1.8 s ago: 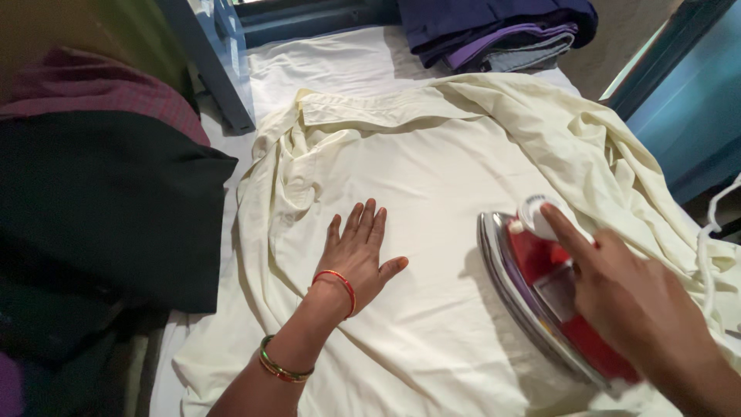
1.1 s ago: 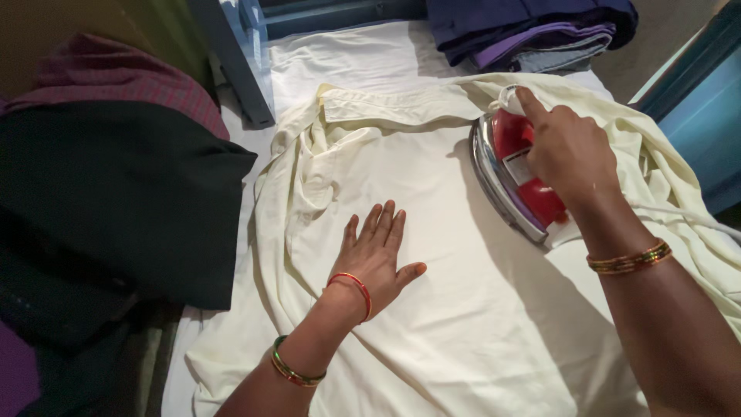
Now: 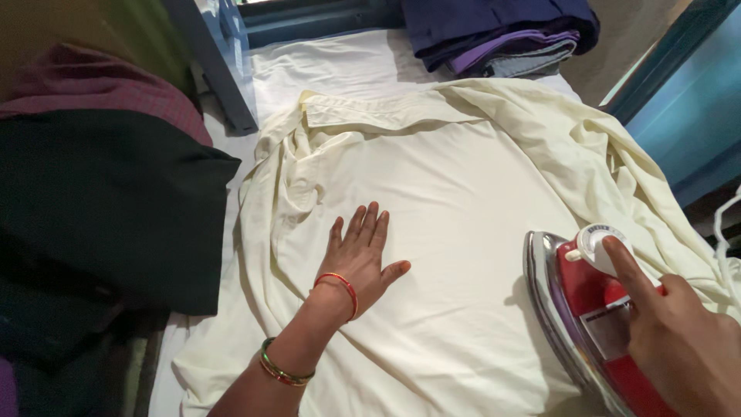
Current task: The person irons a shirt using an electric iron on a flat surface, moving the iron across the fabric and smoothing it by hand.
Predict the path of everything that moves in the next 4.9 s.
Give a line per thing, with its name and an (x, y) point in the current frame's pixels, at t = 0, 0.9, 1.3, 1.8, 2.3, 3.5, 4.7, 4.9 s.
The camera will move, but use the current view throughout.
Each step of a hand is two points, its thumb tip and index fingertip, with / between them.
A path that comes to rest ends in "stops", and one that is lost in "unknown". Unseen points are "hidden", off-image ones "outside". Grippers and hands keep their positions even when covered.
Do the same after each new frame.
red and white electric iron: (602, 324) (550, 173) (549, 165) (596, 253) (627, 309) (523, 170) (541, 235) (518, 200)
right hand: (629, 310)/(613, 239) (582, 148)/(563, 91) (576, 146)/(559, 85) (629, 236)/(608, 168) (652, 288)/(620, 224) (548, 151)/(526, 92) (576, 214)/(537, 152) (550, 175)/(516, 118)

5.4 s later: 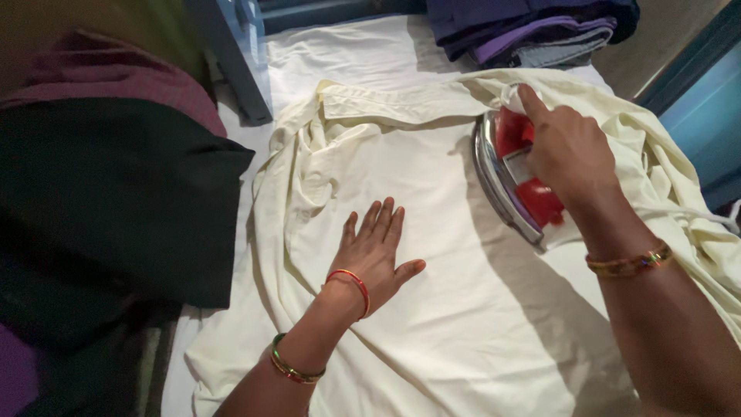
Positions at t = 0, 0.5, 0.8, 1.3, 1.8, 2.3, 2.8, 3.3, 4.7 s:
red and white electric iron: (521, 170) (578, 279) (616, 346) (552, 268) (494, 179) (487, 177) (557, 299) (558, 314) (499, 258)
right hand: (548, 147)/(525, 84) (615, 254)/(571, 196) (643, 330)/(613, 260) (578, 239)/(539, 182) (519, 152)/(488, 95) (509, 152)/(484, 94) (584, 271)/(545, 216) (589, 289)/(544, 223) (527, 239)/(481, 178)

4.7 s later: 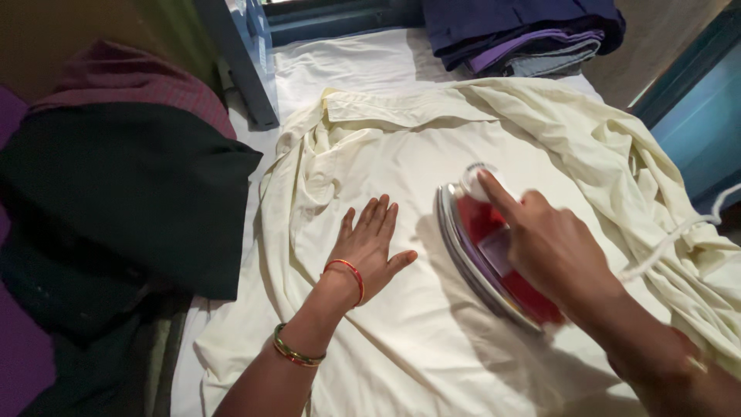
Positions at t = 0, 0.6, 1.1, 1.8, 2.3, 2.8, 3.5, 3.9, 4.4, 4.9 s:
red and white electric iron: (498, 250) (535, 312) (446, 215) (438, 213) (506, 329) (449, 283) (400, 249) (463, 320) (503, 350) (422, 257)
left hand: (414, 253)/(390, 202) (409, 247)/(385, 198) (405, 243)/(378, 195) (387, 234)/(371, 196) (377, 234)/(373, 199) (353, 221)/(360, 180) (317, 221)/(322, 165) (341, 211)/(345, 174) (359, 241)/(358, 196) (332, 226)/(344, 179)
right hand: (524, 232)/(481, 174) (563, 306)/(519, 230) (464, 187)/(430, 137) (455, 183)/(424, 133) (535, 317)/(476, 255) (471, 264)/(417, 204) (410, 219)/(369, 171) (490, 315)/(429, 246) (541, 379)/(484, 283) (437, 235)/(390, 181)

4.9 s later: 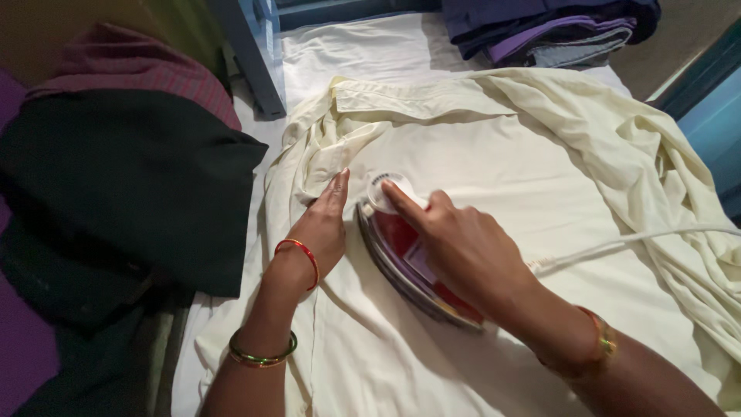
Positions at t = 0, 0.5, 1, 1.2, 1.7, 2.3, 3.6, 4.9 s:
red and white electric iron: (418, 254) (410, 244) (527, 345) (536, 345) (472, 241) (435, 165) (532, 266) (580, 284)
left hand: (330, 220)/(342, 171) (341, 217)/(338, 165) (384, 229)/(358, 180) (415, 257)/(390, 201) (416, 262)/(391, 205) (416, 261)/(391, 204) (438, 270)/(421, 213) (437, 272)/(420, 216)
right hand: (433, 232)/(386, 175) (426, 218)/(379, 166) (572, 356)/(519, 274) (585, 360)/(533, 278) (504, 214)/(459, 159) (454, 127)/(420, 85) (575, 240)/(530, 184) (611, 261)/(578, 199)

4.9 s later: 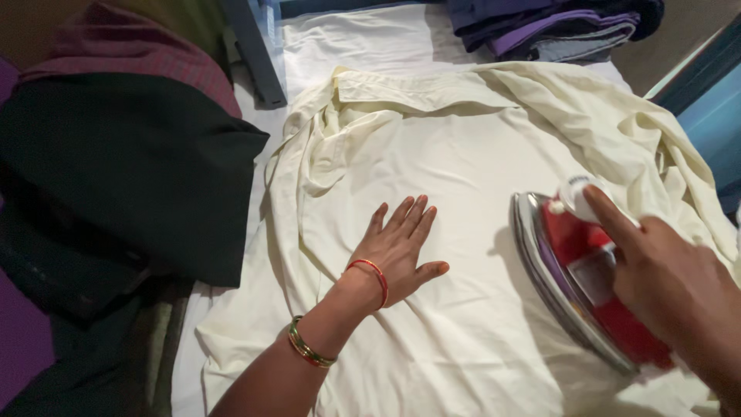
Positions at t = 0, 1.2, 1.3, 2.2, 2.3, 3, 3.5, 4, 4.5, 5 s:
red and white electric iron: (591, 278) (562, 139) (562, 139) (644, 292) (645, 293) (599, 174) (594, 150) (636, 243) (630, 271) (582, 218)
right hand: (622, 255)/(590, 193) (589, 115)/(576, 53) (592, 120)/(576, 54) (680, 267)/(661, 198) (678, 266)/(663, 200) (634, 154)/(626, 85) (627, 131)/(620, 66) (674, 223)/(654, 151) (665, 255)/(625, 190) (574, 198)/(568, 134)

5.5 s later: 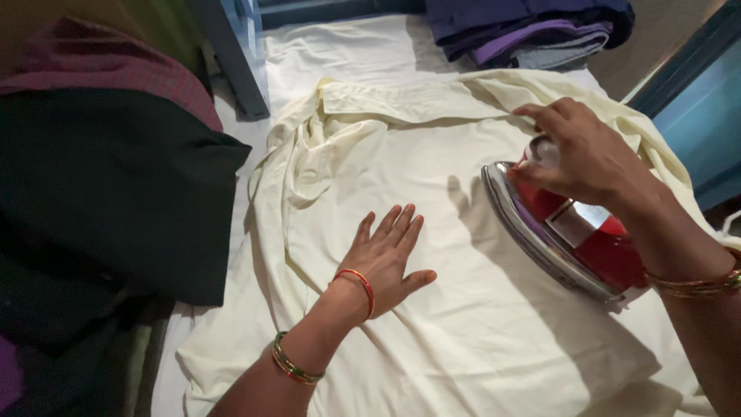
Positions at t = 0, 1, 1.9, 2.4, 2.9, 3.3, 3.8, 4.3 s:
red and white electric iron: (567, 227) (567, 227) (567, 227) (567, 227) (587, 266) (595, 287) (500, 192) (479, 172)
right hand: (511, 177)/(518, 115) (513, 128)/(528, 82) (527, 190)/(526, 120) (553, 184)/(578, 140) (590, 233)/(606, 207) (599, 259)/(612, 209) (497, 151)/(495, 106) (480, 132)/(480, 86)

